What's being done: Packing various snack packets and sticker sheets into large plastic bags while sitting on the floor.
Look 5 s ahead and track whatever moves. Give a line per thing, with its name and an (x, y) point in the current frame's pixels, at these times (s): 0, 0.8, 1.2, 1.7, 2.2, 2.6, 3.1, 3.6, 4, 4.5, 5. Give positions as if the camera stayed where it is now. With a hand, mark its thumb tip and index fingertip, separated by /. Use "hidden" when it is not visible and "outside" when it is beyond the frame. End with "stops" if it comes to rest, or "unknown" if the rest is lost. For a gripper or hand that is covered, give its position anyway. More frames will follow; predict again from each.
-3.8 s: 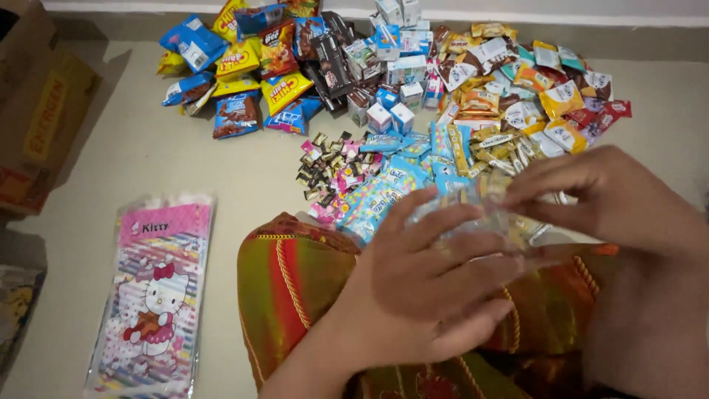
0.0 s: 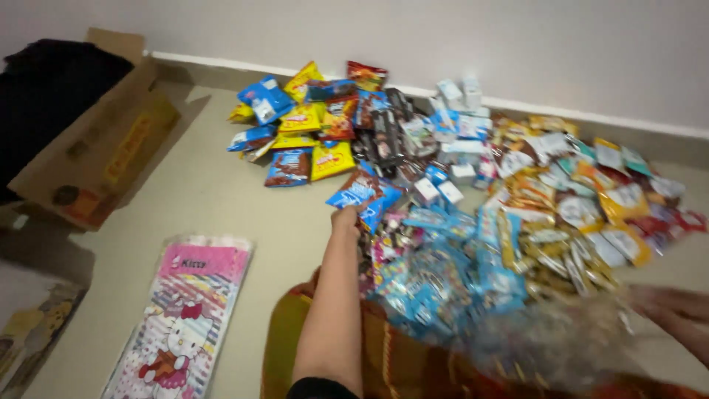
clear printed plastic bag: (548, 344) (581, 393) (591, 394) (619, 378) (610, 352) (617, 352) (608, 353) (599, 351) (602, 336) (583, 330) (587, 328)
blue and brown snack packet: (366, 196) (701, 299) (654, 349) (607, 347) (566, 340) (559, 333) (554, 323) (565, 324) (547, 325) (530, 325) (523, 330)
gold Chocolatos wafer stick: hidden hidden hidden hidden hidden hidden hidden (578, 230) (670, 233) (586, 323) hidden
left hand: (363, 204)/(354, 206) (644, 383)/(641, 301) (567, 374)/(601, 330) (575, 380)/(576, 298) (545, 359)/(554, 349) (563, 377)/(560, 368) outside/(579, 394) (575, 388)/(569, 381) (541, 352)/(547, 342) (531, 342)/(540, 335) (522, 336)/(529, 327)
right hand: (648, 313)/(636, 302) (656, 358)/(647, 313) (676, 387)/(646, 304) (695, 391)/(642, 307) (705, 378)/(665, 320) (677, 267)/(670, 241) (527, 261)/(527, 251) (603, 226)/(600, 226) outside (658, 367)/(658, 330) (666, 386)/(654, 346)

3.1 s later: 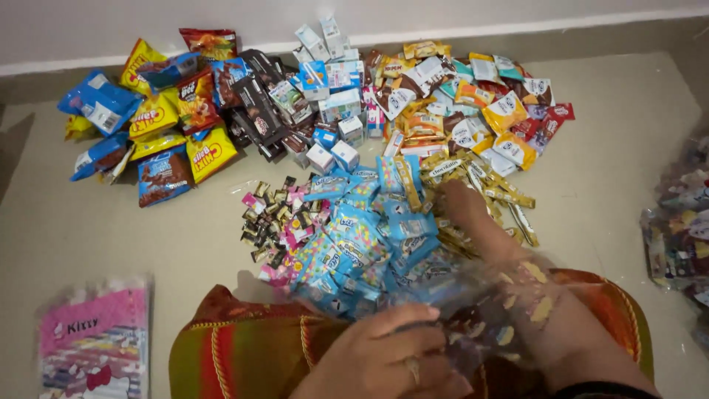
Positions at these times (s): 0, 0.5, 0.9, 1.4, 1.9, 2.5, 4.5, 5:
clear printed plastic bag: (487, 316) (479, 316) (477, 302) (468, 289) (474, 283) (459, 285) (382, 276) (429, 299)
blue and brown snack packet: (427, 305) (439, 301) (424, 306) (413, 306) (410, 312) (420, 311) (401, 296) (422, 325)
gold Chocolatos wafer stick: hidden (473, 162) (537, 153) (475, 274) hidden hidden hidden hidden
yellow and white snack packet: (504, 112) (504, 112) (504, 112) (504, 112) (504, 112) (504, 112) (526, 60) (589, 168)
left hand: (454, 386)/(466, 373) (462, 366)/(454, 361) (425, 337)/(426, 327) (420, 322)/(421, 317) (412, 316)/(413, 309) (412, 333)/(408, 323) (332, 312)/(325, 301) (403, 338)/(403, 321)
right hand: (439, 204)/(438, 194) (493, 153)/(491, 153) (595, 137)/(590, 137) (542, 301)/(535, 266) (553, 314)/(539, 276) (548, 291)/(535, 278) (538, 78)/(537, 76) (595, 206)/(647, 134)

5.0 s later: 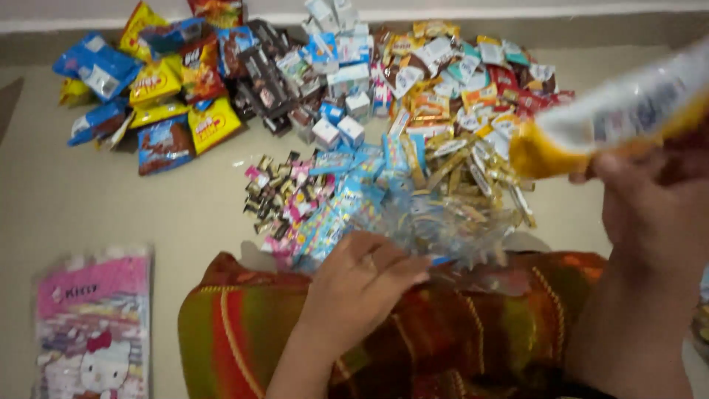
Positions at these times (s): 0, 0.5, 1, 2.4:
clear printed plastic bag: (449, 238) (464, 279) (460, 280) (411, 253)
blue and brown snack packet: (441, 262) (413, 283) (393, 276) (403, 280)
yellow and white snack packet: (615, 116) (475, 266) (514, 273) hidden
left hand: (421, 275)/(423, 256) (431, 300)/(415, 293) (422, 306)/(401, 296) (391, 274)/(374, 277)
right hand: (609, 166)/(665, 100) (536, 290)/(519, 259) (541, 290)/(559, 253) (472, 265)/(472, 256)

